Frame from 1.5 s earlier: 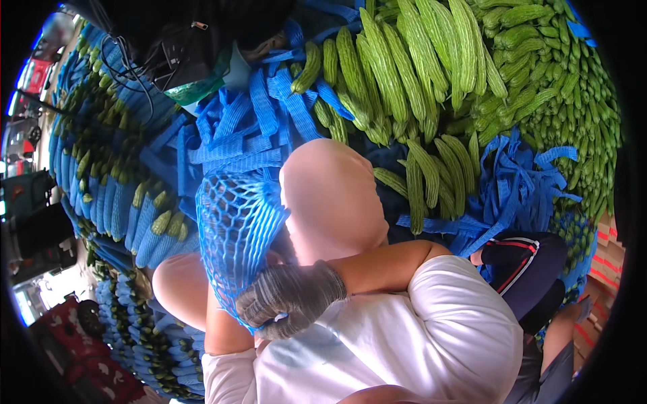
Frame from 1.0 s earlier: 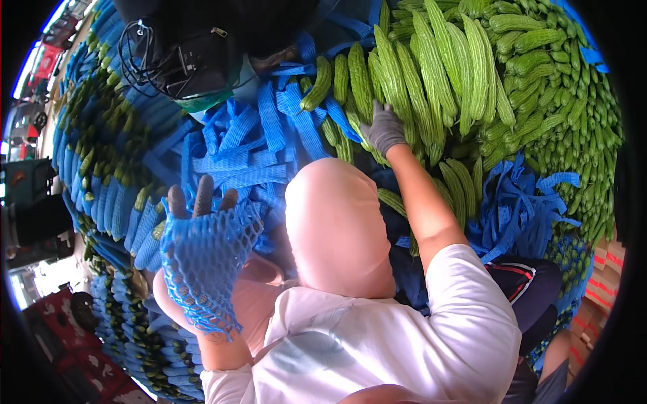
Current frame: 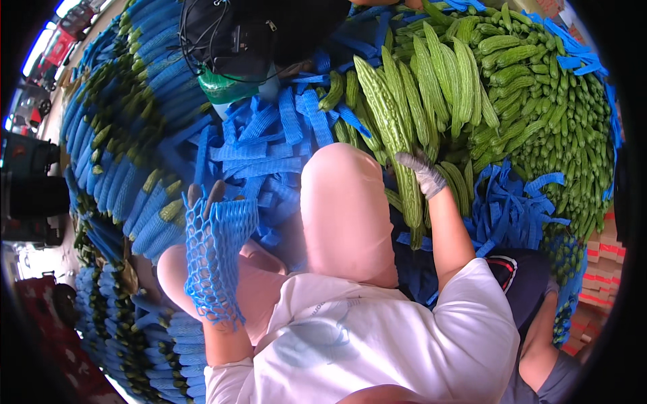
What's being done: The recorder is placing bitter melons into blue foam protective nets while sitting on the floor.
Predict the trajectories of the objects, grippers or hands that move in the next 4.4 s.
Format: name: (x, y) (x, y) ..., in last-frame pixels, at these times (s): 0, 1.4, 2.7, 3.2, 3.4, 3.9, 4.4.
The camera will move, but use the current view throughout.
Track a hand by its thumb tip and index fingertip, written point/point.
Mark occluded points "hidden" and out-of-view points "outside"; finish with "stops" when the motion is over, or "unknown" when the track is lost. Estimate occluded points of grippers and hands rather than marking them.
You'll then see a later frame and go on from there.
blue foam net sleeve: (215, 255) (206, 329) (193, 294) (208, 288) (210, 283) (212, 283) (210, 291)
long green bitter melon: (389, 123) (158, 270) (175, 290) (206, 271) (210, 263) (209, 262) (203, 270)
left hand: (250, 257)/(260, 230) (192, 294)/(193, 290) (163, 304)/(153, 291) (206, 318)/(183, 307) (206, 324)/(193, 314) (193, 313)/(183, 301) (198, 328)/(192, 320)
right hand: (399, 156)/(392, 144) (198, 307)/(196, 299) (214, 302)/(192, 279) (233, 280)/(212, 269) (237, 265)/(218, 267) (243, 264)/(225, 278) (244, 265)/(214, 280)

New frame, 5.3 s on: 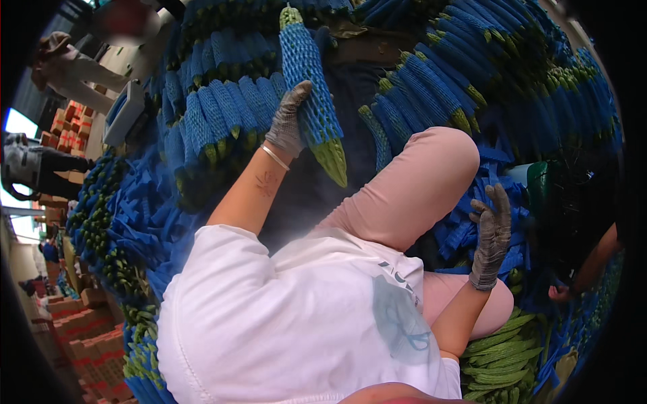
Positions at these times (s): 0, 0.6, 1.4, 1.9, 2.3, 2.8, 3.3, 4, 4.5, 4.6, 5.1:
blue foam net sleeve: (308, 83) (172, 136) (177, 144) (177, 144) (177, 144) hidden hidden hidden hidden hidden hidden
long green bitter melon: (311, 93) (174, 144) (178, 149) (178, 149) (178, 149) hidden hidden hidden hidden hidden hidden
blue foam net sleeve: hidden hidden hidden hidden hidden hidden hidden (521, 305) (488, 256) (479, 258) (499, 231)
left hand: (303, 87)/(319, 89) (179, 134)/(166, 142) (246, 62)/(234, 42) (517, 191)/(550, 157) (504, 209)/(535, 186) (509, 196)/(528, 182) (508, 203)/(523, 192) (508, 289)/(509, 283) (495, 244)/(500, 232) (491, 247)/(496, 236) (475, 286)/(494, 285)
right hand: (484, 214)/(499, 187) (498, 229)/(503, 217) (537, 313)/(541, 305) (545, 302)/(552, 295) (455, 358)/(466, 355) (404, 325)/(415, 334) (374, 315)/(377, 317) (496, 313)/(513, 308) (486, 264)/(495, 252) (483, 257)/(493, 248) (487, 241)/(490, 239)

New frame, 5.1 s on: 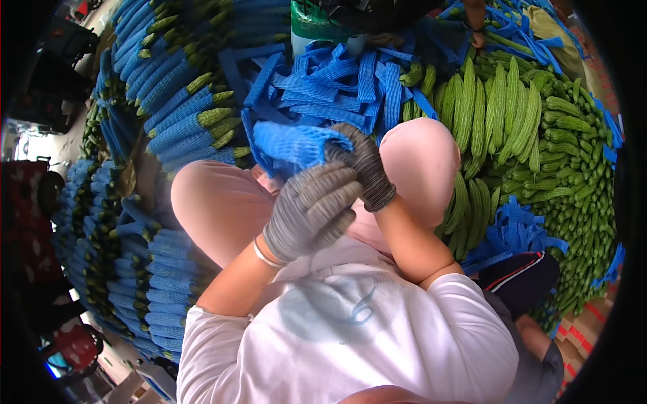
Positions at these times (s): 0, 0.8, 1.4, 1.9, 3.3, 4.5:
blue foam net sleeve: (298, 144) (306, 165) (334, 163) (304, 177) (273, 212) (307, 168)
green bitter melon: (459, 200) (459, 200) (459, 200) (462, 210) (302, 137) (317, 151)
left hand: (350, 206)/(358, 181) (325, 169)/(334, 145) (340, 161)/(355, 126) (313, 130)/(322, 105) (287, 163)/(283, 139) (244, 180)/(231, 163)
right hand: (315, 155)/(316, 146) (299, 237)/(287, 216) (331, 269)/(311, 260) (465, 196)/(476, 196) (300, 156)/(296, 146) (326, 169)/(311, 147)

